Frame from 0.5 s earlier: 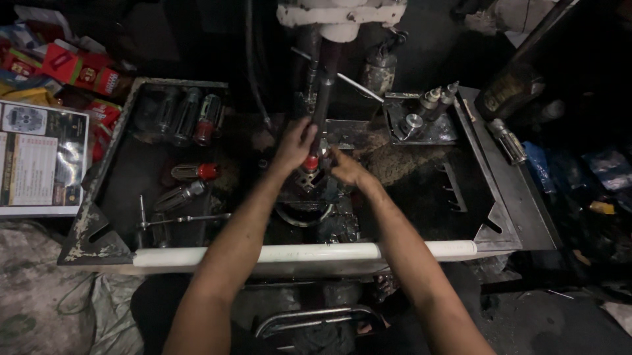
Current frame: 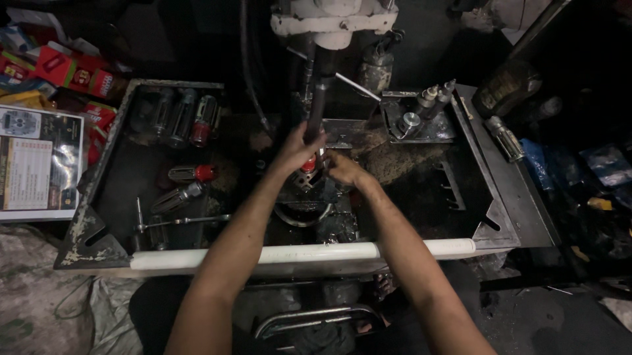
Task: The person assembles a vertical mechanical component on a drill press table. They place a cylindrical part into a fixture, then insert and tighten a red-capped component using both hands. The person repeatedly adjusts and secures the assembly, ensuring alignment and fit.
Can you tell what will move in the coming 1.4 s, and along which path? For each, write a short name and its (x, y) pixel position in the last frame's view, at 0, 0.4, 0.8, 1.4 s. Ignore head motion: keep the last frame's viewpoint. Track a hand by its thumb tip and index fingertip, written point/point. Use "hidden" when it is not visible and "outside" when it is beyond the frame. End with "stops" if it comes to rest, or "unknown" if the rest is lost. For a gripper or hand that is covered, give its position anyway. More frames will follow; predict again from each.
dark spindle shaft with white press head: (320, 97) (316, 114) (319, 100) (319, 88)
left hand: (328, 137)/(320, 127) (332, 162)/(318, 131) (337, 150)/(322, 120) (334, 143)/(321, 123)
right hand: (323, 175)/(318, 149) (322, 174)/(316, 153) (319, 177)/(311, 158) (317, 178)/(308, 165)

